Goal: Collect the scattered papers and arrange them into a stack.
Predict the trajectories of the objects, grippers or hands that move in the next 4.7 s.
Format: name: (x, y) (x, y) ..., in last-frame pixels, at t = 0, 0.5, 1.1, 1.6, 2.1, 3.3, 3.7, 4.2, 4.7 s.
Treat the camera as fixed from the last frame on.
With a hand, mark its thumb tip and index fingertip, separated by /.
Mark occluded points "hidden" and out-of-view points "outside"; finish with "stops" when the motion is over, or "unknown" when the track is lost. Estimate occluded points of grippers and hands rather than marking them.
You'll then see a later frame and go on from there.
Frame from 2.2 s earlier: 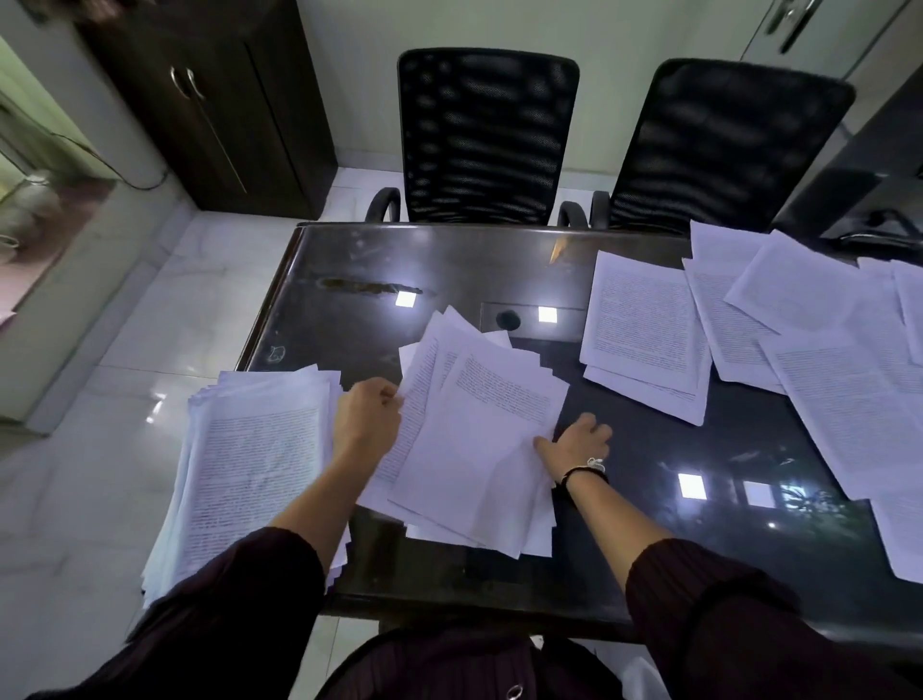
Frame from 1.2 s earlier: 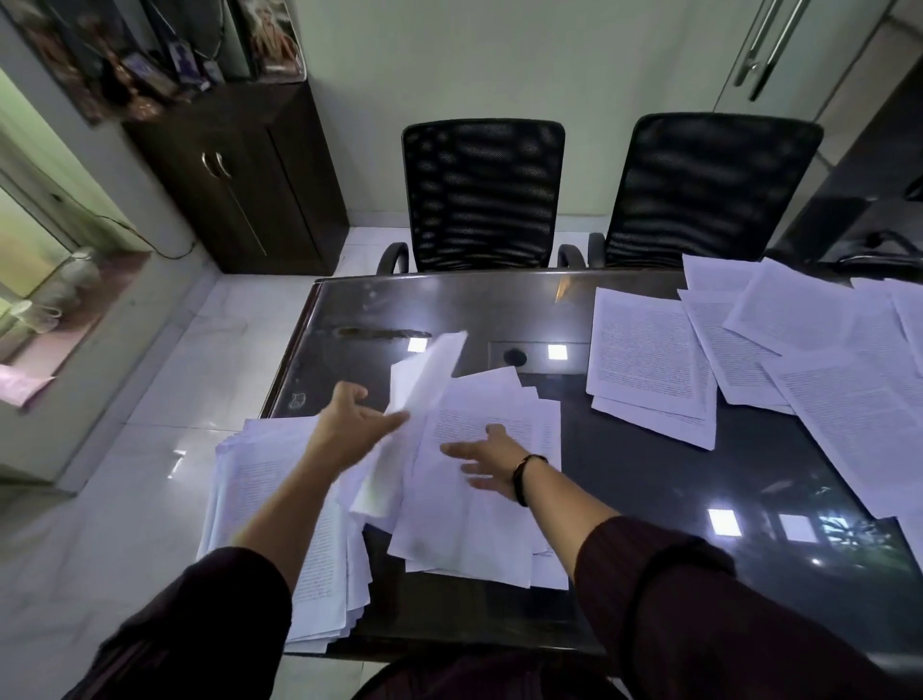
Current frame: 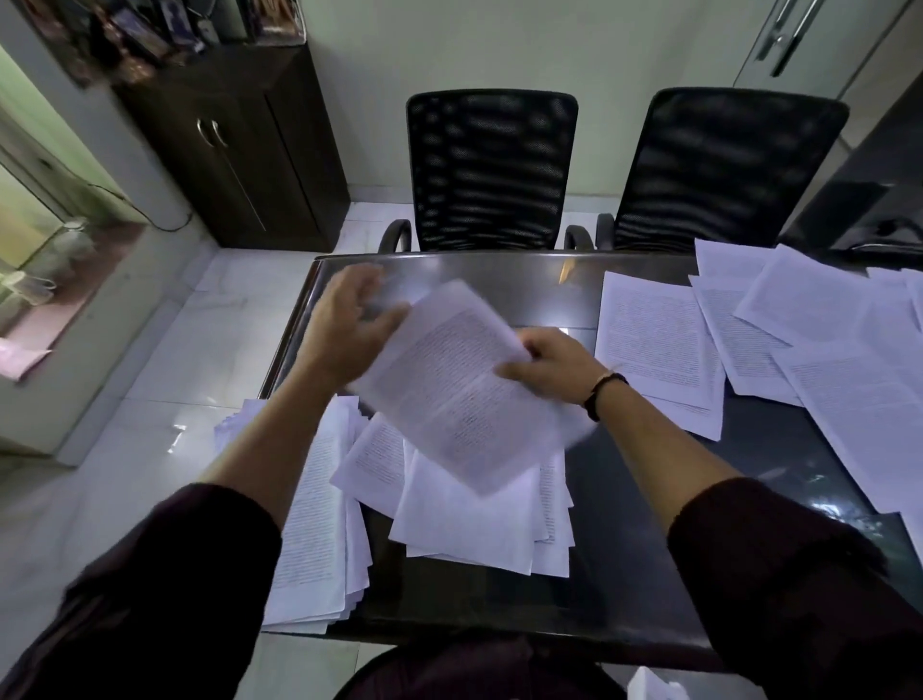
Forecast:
bundle of printed papers: (473, 505) (494, 450) (490, 454) (501, 461) (501, 461) (495, 364) (480, 280) (451, 364) (422, 437)
printed paper sheet: (464, 387) (511, 446) (504, 447) (515, 461) (515, 461) hidden hidden hidden hidden
printed paper sheet: (371, 465) (409, 408) (399, 456) (371, 376) (485, 358) hidden hidden hidden hidden
left hand: (402, 306)/(386, 294) (406, 432)/(377, 425) (413, 437)/(400, 445) (344, 359)/(335, 370) (379, 303)/(345, 281) (472, 386)/(463, 365) (472, 340)/(466, 314) (428, 300)/(429, 287) (372, 352)/(392, 338)
right hand: (499, 369)/(512, 372) (538, 459)/(593, 449) (514, 464)/(569, 447) (497, 428)/(545, 367) (544, 370)/(558, 383) (527, 402)/(531, 380) (515, 396)/(516, 380) (543, 398)/(539, 377) (559, 451)/(543, 414)

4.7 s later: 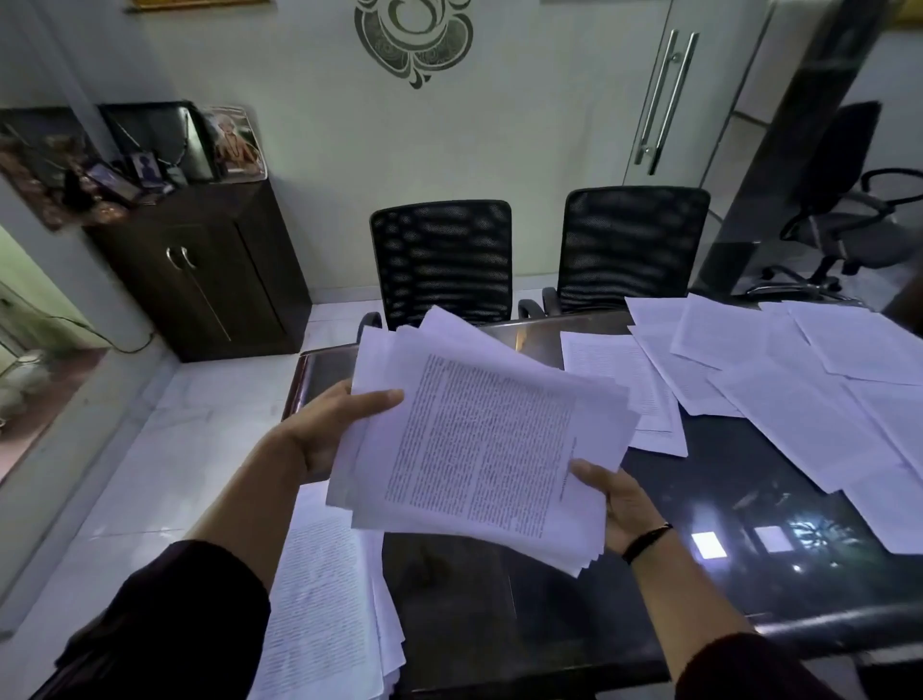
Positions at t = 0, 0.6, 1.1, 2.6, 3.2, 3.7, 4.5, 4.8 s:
bundle of printed papers: (483, 440) (560, 474) (544, 575) hidden hidden hidden hidden hidden
bundle of printed papers: (623, 382) (623, 382) (623, 382) (623, 382) (622, 386) (627, 398) (614, 453) (604, 441)
left hand: (409, 404)/(414, 396) (455, 475)/(462, 449) (433, 521)/(431, 497) (528, 384)/(530, 388) (596, 390)/(573, 397) (608, 395)/(574, 410) (561, 417)/(566, 437) (543, 412)/(562, 431)
right hand: (566, 470)/(545, 445) (561, 509)/(540, 485) (507, 485)/(506, 464) (606, 393)/(606, 397) (653, 406)/(680, 410) (660, 412)/(659, 409) (729, 355)/(711, 358) (665, 315)/(648, 323)

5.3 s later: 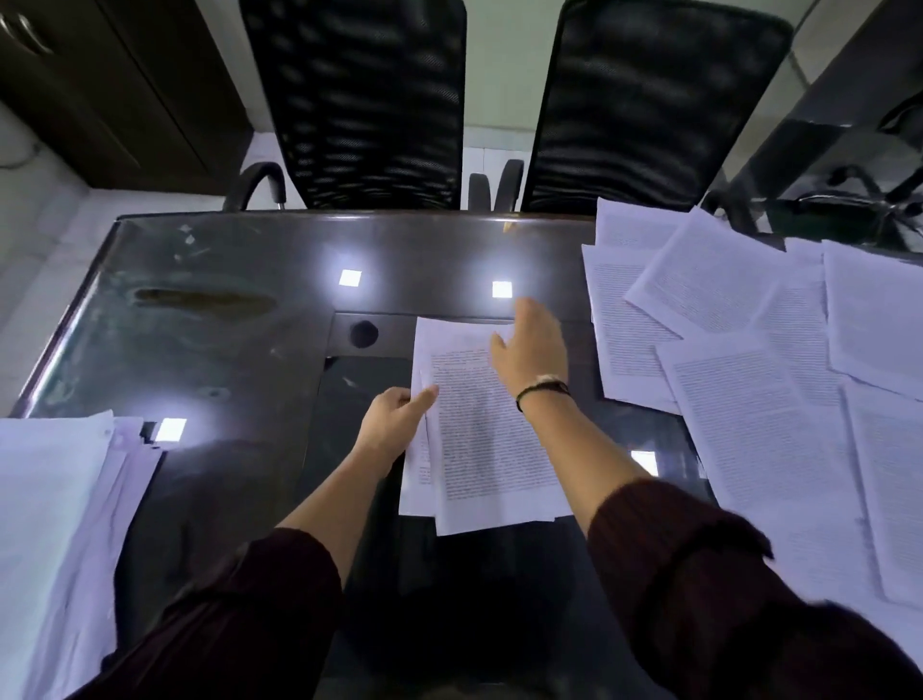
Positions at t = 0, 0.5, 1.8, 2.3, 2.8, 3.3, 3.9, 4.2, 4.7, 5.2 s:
bundle of printed papers: (483, 430) (503, 434) (550, 368) (533, 367) (534, 347) (519, 353) (447, 274) (408, 335) (252, 462) (131, 532)
printed paper sheet: (750, 426) (750, 426) (536, 364) (520, 365) hidden hidden hidden hidden hidden hidden
printed paper sheet: (630, 332) (630, 332) (630, 332) (639, 317) (525, 338) (507, 344) hidden hidden hidden hidden
left hand: (434, 384)/(421, 416) (473, 430)/(465, 413) (525, 362)/(516, 352) (500, 368)/(493, 356) (495, 309)/(499, 333) (501, 364)/(495, 356) (448, 333)/(440, 309) (362, 362)/(359, 328) (111, 325)/(159, 284) (97, 517)/(131, 455)
right hand: (497, 339)/(515, 317) (556, 394)/(587, 390) (619, 340)/(631, 337) (600, 347)/(634, 347) (488, 377)/(507, 394) (540, 391)/(567, 376) (580, 362)/(558, 356) (493, 433)/(503, 388) (357, 525)/(388, 454) (351, 522)/(400, 450)

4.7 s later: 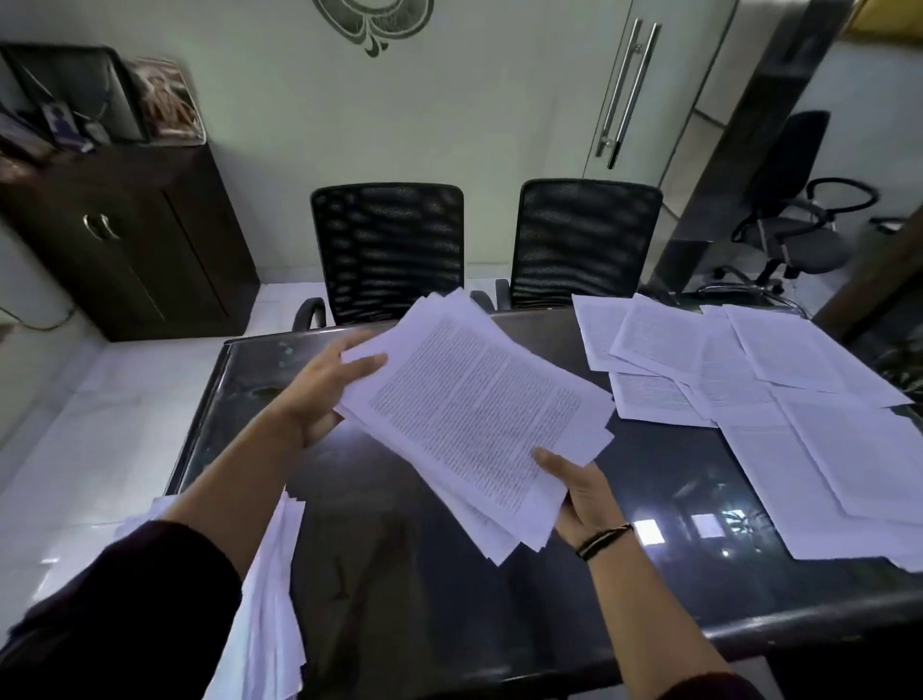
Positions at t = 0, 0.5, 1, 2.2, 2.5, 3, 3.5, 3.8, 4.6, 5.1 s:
thick stack of printed papers: (260, 606) (260, 606) (260, 606) (203, 629) (261, 614) (266, 610) (431, 535) (524, 528) (565, 534) (551, 566)
bundle of printed papers: (473, 419) (440, 443) (392, 575) hidden hidden hidden hidden hidden hidden hidden
left hand: (386, 356)/(383, 342) (399, 455)/(400, 427) (313, 528)/(321, 516) (138, 605)/(120, 619) (176, 599)/(157, 604) (173, 621)/(184, 597) (365, 542)/(366, 517) (491, 521)/(483, 507) (565, 492)/(526, 470) (617, 392)/(591, 383)
right hand: (531, 454)/(530, 421) (543, 432)/(542, 412) (425, 515)/(434, 512) (193, 602)/(252, 581) (256, 598)/(299, 578) (257, 595)/(275, 579) (452, 521)/(473, 496) (575, 508)/(574, 489) (655, 492)/(667, 484) (689, 380)/(699, 372)

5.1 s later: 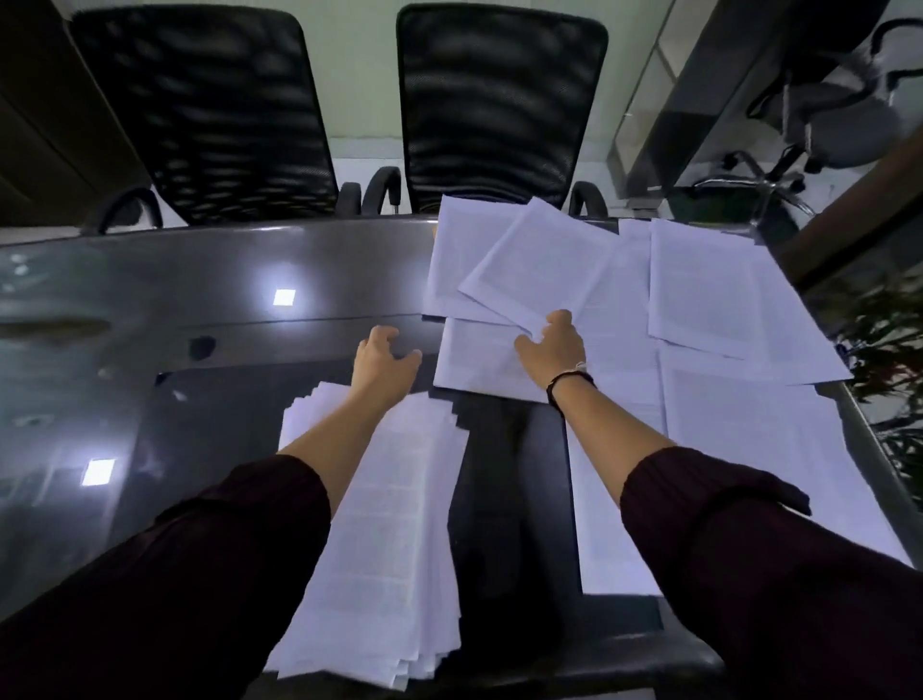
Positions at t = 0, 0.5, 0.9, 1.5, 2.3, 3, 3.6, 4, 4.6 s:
bundle of printed papers: (531, 271) (525, 270) (511, 277) (507, 284) (498, 306) (486, 320) (447, 231) (464, 207) (441, 276)
left hand: (415, 352)/(394, 333) (449, 280)/(442, 292) (474, 303)/(454, 306) (473, 290)/(445, 278) (469, 305)/(447, 309) (477, 303)/(455, 305) (453, 241)/(435, 220) (432, 198)/(418, 162) (412, 304)/(411, 268)
right hand: (523, 338)/(549, 325) (537, 287)/(582, 290) (543, 277)/(568, 287) (559, 297)/(636, 290) (570, 285)/(589, 285) (537, 298)/(553, 305) (563, 288)/(546, 283) (531, 287)/(541, 253) (574, 319)/(576, 304)

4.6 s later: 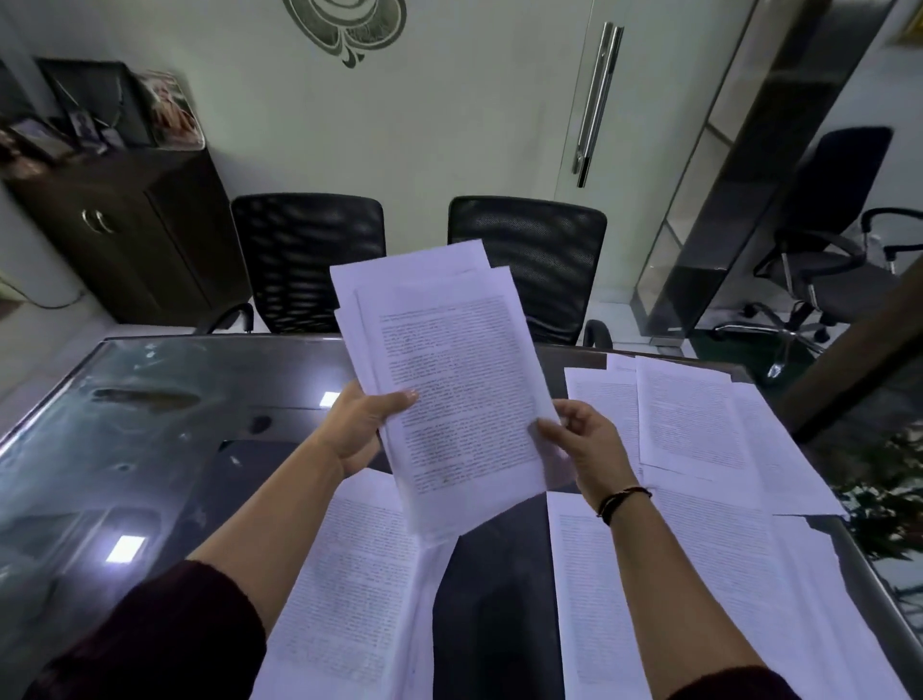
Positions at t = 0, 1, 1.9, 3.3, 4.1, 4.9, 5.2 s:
bundle of printed papers: (450, 387) (295, 445) (237, 559) (295, 493) (294, 432) (315, 489) (289, 526)
left hand: (416, 401)/(419, 377) (210, 428)/(240, 427) (200, 450)/(236, 461) (252, 473)/(277, 462) (245, 443)/(256, 422) (216, 484)/(249, 481) (237, 529)/(256, 499)
right hand: (539, 424)/(546, 415) (433, 440)/(424, 428) (223, 430)/(214, 409) (379, 394)/(418, 385) (342, 522)/(363, 487) (367, 551)/(380, 517) (381, 520)/(418, 483)

